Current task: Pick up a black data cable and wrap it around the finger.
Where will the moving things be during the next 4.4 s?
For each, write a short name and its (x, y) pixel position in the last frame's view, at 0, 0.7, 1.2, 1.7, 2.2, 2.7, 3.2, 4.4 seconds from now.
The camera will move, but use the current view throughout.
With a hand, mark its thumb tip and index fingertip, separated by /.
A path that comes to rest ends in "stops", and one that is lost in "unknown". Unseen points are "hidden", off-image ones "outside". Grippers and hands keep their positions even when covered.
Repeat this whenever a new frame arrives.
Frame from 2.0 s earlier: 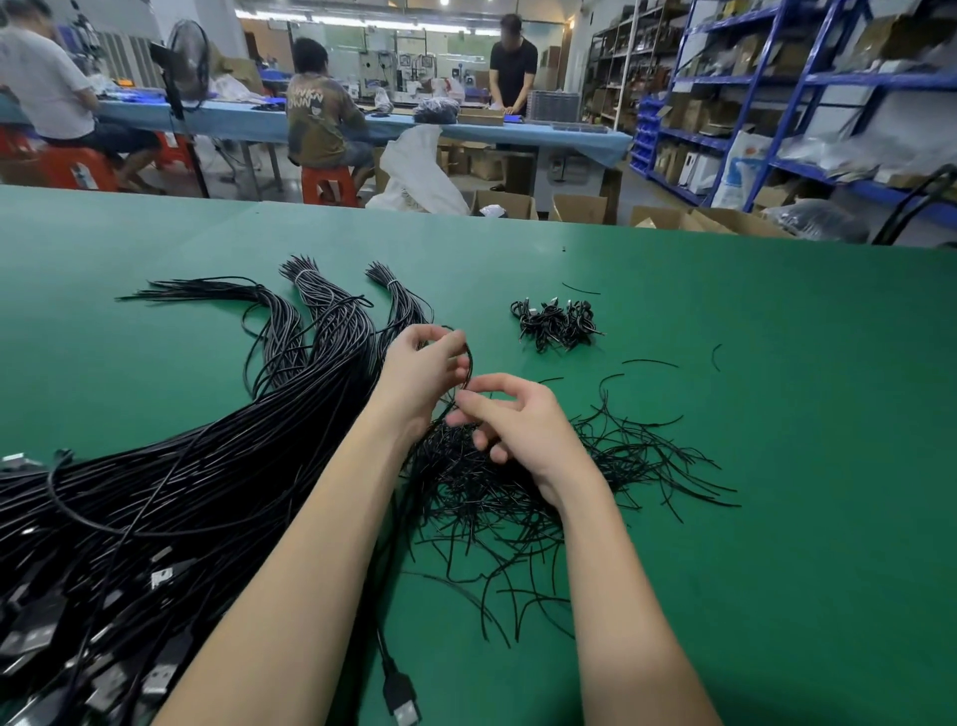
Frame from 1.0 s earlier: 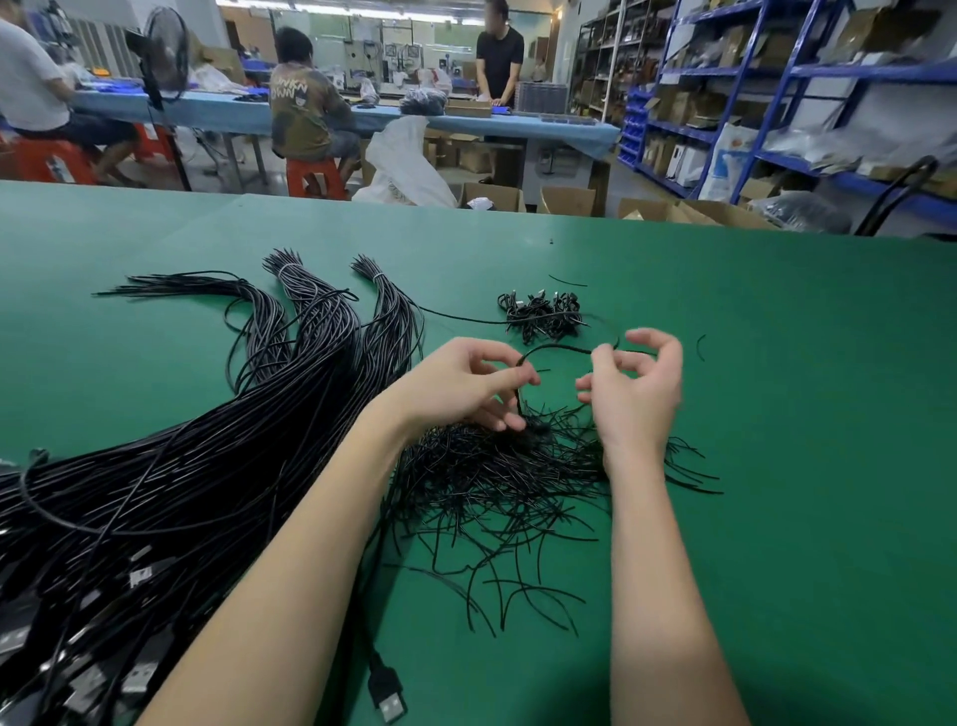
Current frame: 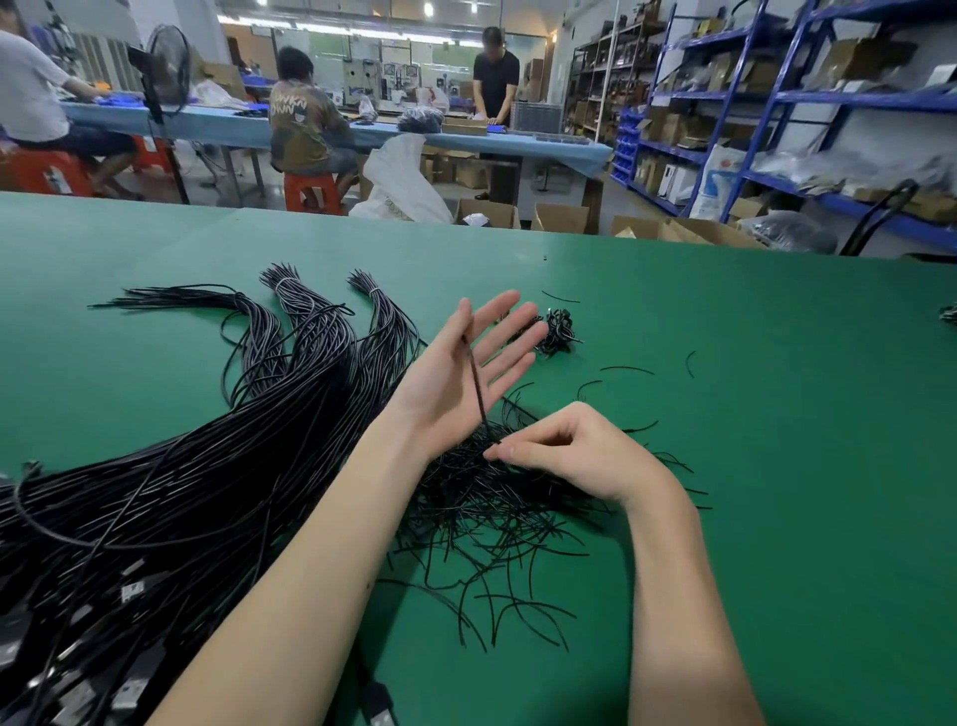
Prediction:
black USB data cable: (480, 395) (481, 395) (521, 370) (501, 377) (498, 380) (493, 367) (463, 384) (480, 389)
left hand: (472, 305)/(519, 301) (494, 300)/(576, 359) (522, 341)/(566, 398) (505, 317)/(554, 399) (553, 388)/(538, 426) (520, 370)/(538, 393) (481, 326)/(508, 318) (494, 346)/(526, 366)
right hand: (494, 448)/(483, 446) (496, 440)/(503, 441) (530, 361)/(515, 368) (497, 340)/(514, 370) (492, 343)/(508, 364) (481, 322)/(488, 353) (502, 343)/(493, 355) (502, 348)/(512, 349)

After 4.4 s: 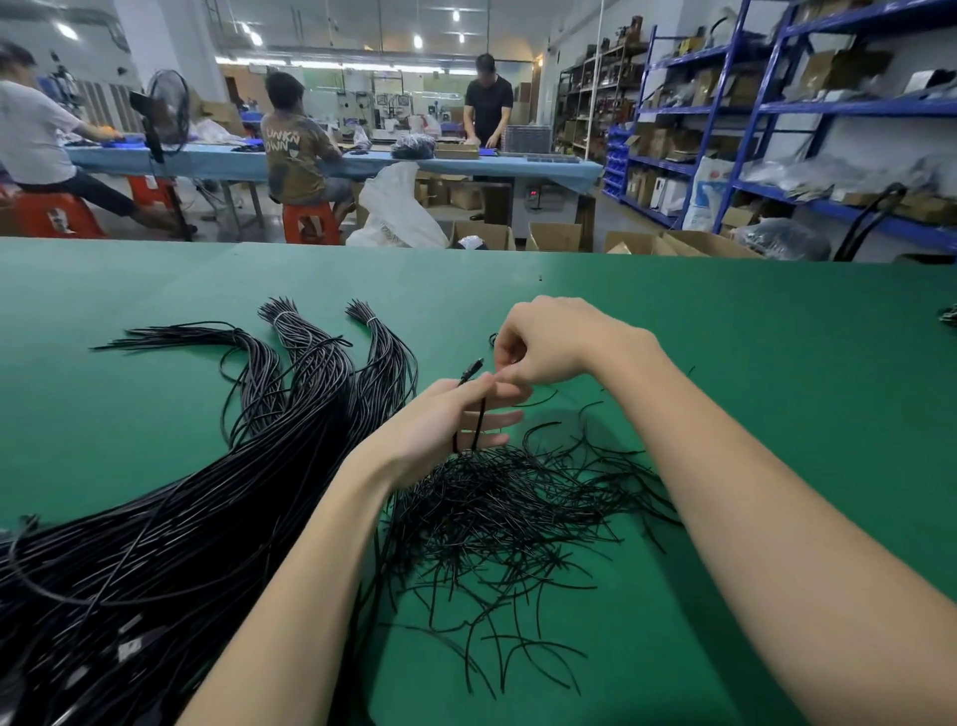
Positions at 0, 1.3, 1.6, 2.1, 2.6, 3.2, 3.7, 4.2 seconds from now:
black USB data cable: (478, 419) (510, 438) (490, 409) (495, 411) (493, 404) (525, 419) (541, 427) (529, 417)
left hand: (491, 375)/(523, 393) (519, 403)/(546, 427) (486, 369)/(520, 383) (492, 372)/(527, 382) (478, 360)/(517, 366) (529, 403)/(532, 419) (543, 416)/(535, 435) (531, 387)/(530, 410)
right hand: (498, 376)/(509, 377) (532, 398)/(523, 408) (514, 367)/(508, 371) (523, 376)/(511, 387) (510, 420)/(510, 420) (537, 371)/(537, 371) (536, 391)/(533, 392) (542, 354)/(556, 360)

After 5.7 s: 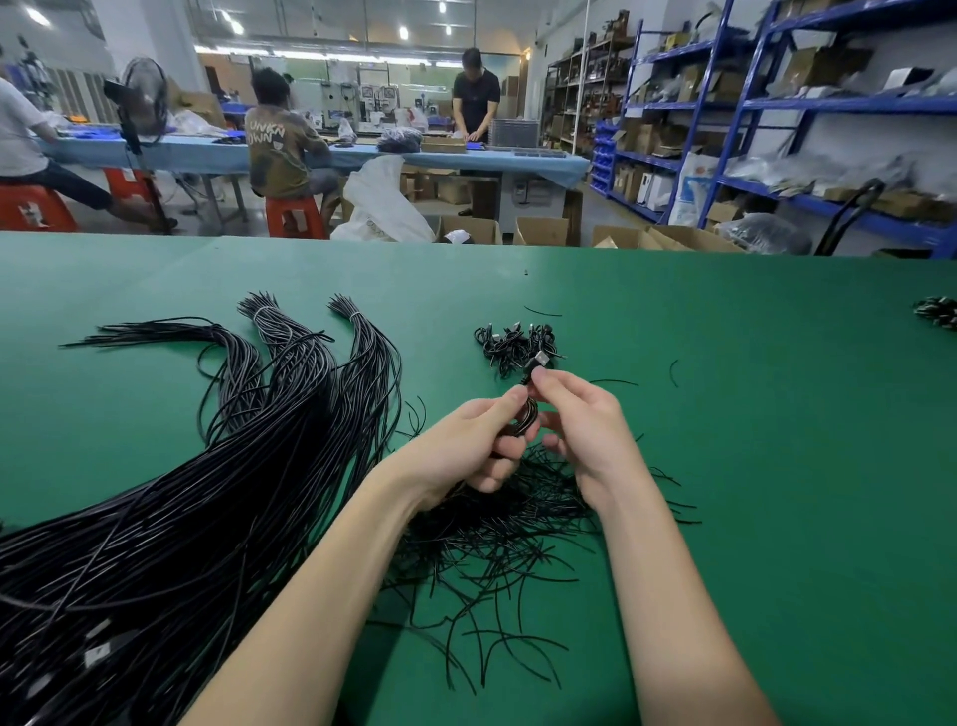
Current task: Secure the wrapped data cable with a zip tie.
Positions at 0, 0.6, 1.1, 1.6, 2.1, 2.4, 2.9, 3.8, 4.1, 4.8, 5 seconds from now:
black USB data cable: (522, 415) (471, 406) (478, 404) (484, 417) (491, 392) (497, 387) (506, 397) (530, 419) (526, 407) (490, 399) (494, 397)
black twist tie: hidden hidden hidden hidden hidden hidden hidden hidden hidden (533, 418) (525, 387)
left hand: (526, 386)/(528, 432) (462, 361)/(479, 389) (483, 363)/(514, 390) (484, 362)/(531, 374) (490, 361)/(513, 378) (503, 371)/(521, 364) (512, 395)/(528, 398) (530, 418)/(532, 446) (512, 410)/(537, 424) (494, 397)/(503, 396) (498, 398)/(508, 394)
right hand: (531, 371)/(526, 379) (463, 433)/(471, 432) (465, 402)/(463, 438) (475, 405)/(460, 433) (483, 400)/(478, 410) (492, 396)/(485, 404) (545, 356)/(539, 362) (531, 383)/(523, 400) (538, 385)/(534, 391) (548, 405)/(549, 411) (536, 380)/(529, 374)

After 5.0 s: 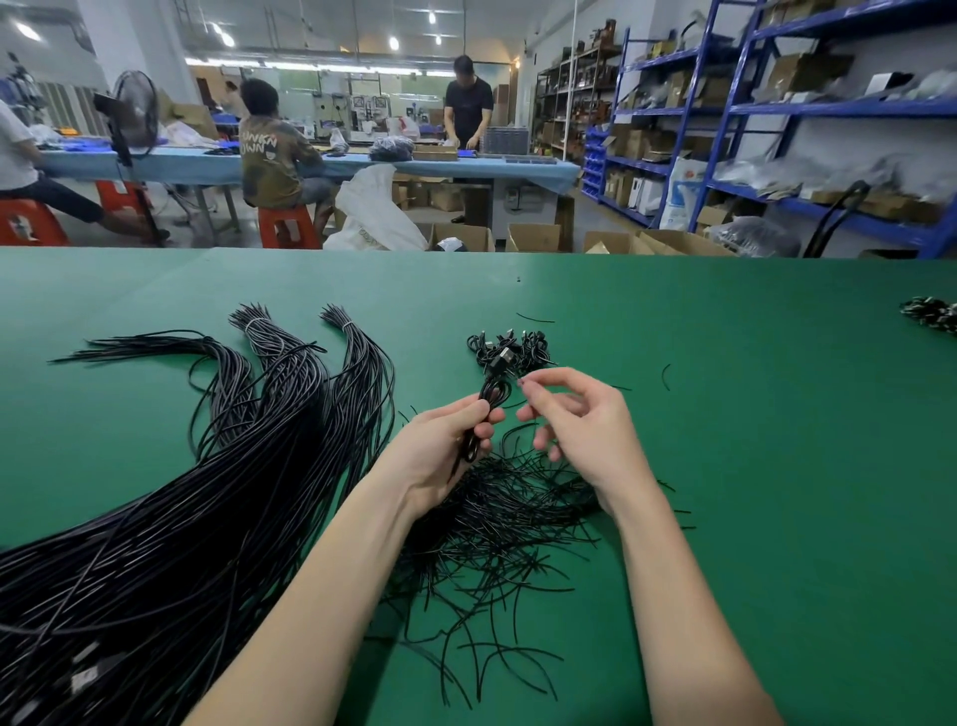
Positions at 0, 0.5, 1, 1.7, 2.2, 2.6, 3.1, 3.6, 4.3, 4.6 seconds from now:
black USB data cable: (486, 406) (495, 420) (495, 418) (494, 419) (497, 415) (514, 425) (503, 449) (508, 465) (504, 426) (486, 424)
black twist tie: (516, 395) (505, 408) (507, 403) (500, 407) (506, 415) (513, 419) (506, 429) (520, 453) (506, 410) (500, 399)
left hand: (490, 407)/(499, 402) (504, 417)/(512, 410) (510, 411)/(507, 399) (502, 397)/(513, 400) (501, 404)/(509, 400) (514, 411)/(520, 415) (504, 434)/(518, 443) (519, 454)/(521, 461) (506, 412)/(502, 419) (504, 407)/(498, 409)
right hand: (527, 388)/(520, 382) (507, 408)/(515, 409) (509, 414)/(513, 413) (504, 414)/(508, 416) (506, 438)/(504, 433) (512, 448)/(506, 443) (506, 454)/(495, 451) (520, 456)/(516, 456) (517, 408)/(511, 416) (508, 399)/(501, 404)

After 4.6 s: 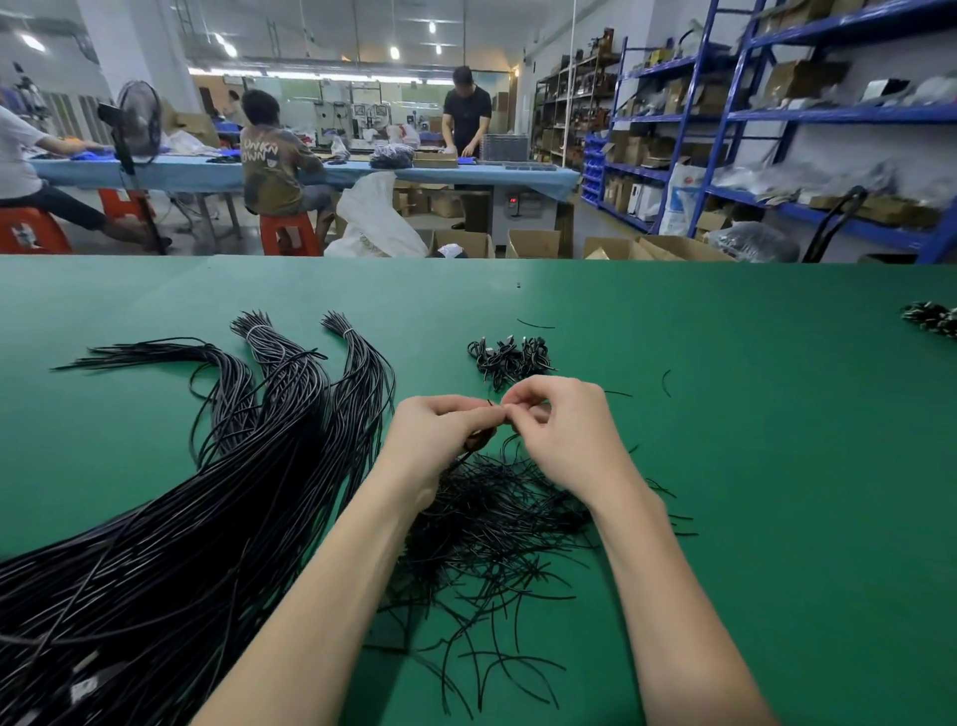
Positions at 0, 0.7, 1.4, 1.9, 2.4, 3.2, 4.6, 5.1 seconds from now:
black USB data cable: (486, 431) (481, 425) (485, 414) (492, 411) (519, 406) (502, 415) (501, 419) (489, 415)
black twist tie: (499, 406) (500, 398) (491, 404) (494, 406) (523, 413) (508, 412) (506, 422) (493, 414)
left hand: (504, 414)/(498, 416) (504, 401)/(498, 399) (500, 402)/(500, 411) (492, 408)/(497, 399) (511, 414)/(518, 391) (502, 412)/(499, 384) (500, 415)/(509, 385) (489, 412)/(491, 391)
right hand: (508, 406)/(500, 411) (498, 407)/(499, 407) (498, 401)/(497, 402) (500, 407)/(502, 404) (512, 424)/(508, 423) (506, 417)/(508, 425) (501, 429)/(509, 435) (494, 430)/(496, 408)

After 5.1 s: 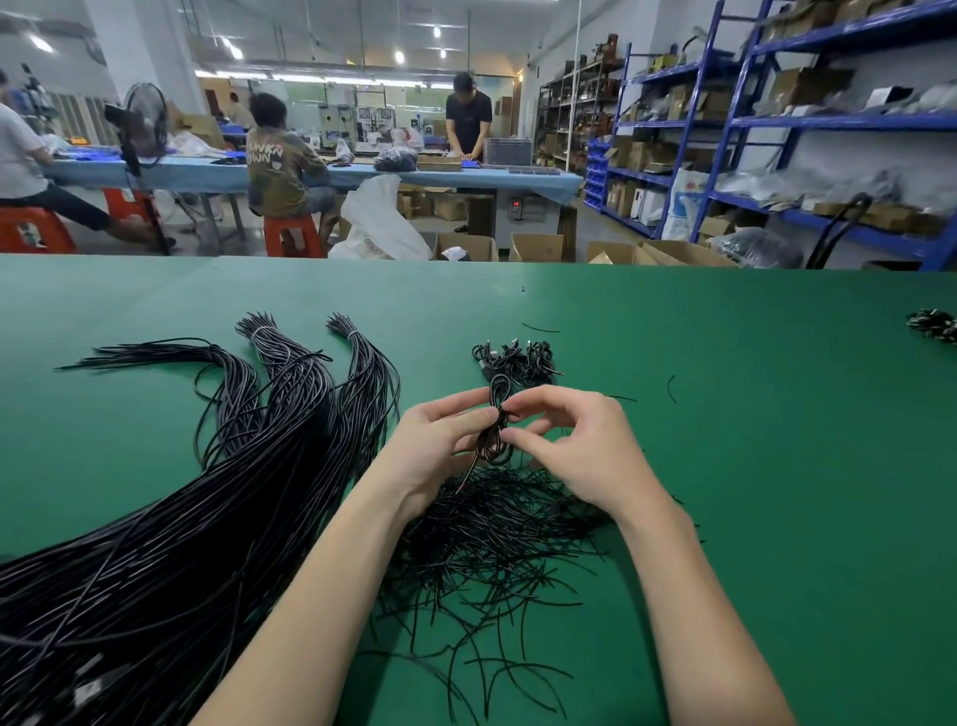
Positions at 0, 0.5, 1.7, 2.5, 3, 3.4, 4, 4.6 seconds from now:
black USB data cable: (496, 419) (510, 415) (491, 421) (498, 410) (499, 408) (499, 405) (502, 397) (520, 402)
black twist tie: (501, 418) (513, 411) (496, 419) (501, 403) (504, 404) (503, 402) (505, 395) (522, 399)
left hand: (496, 416)/(499, 395) (505, 410)/(507, 377) (494, 424)/(503, 406) (496, 409)/(496, 388) (496, 406)/(492, 385) (498, 400)/(493, 381) (505, 403)/(502, 378) (492, 401)/(499, 391)
right hand: (502, 434)/(504, 412) (518, 395)/(510, 406) (500, 421)/(511, 407) (510, 398)/(511, 392) (512, 399)/(510, 404) (507, 397)/(506, 418) (504, 398)/(508, 390) (517, 406)/(526, 397)

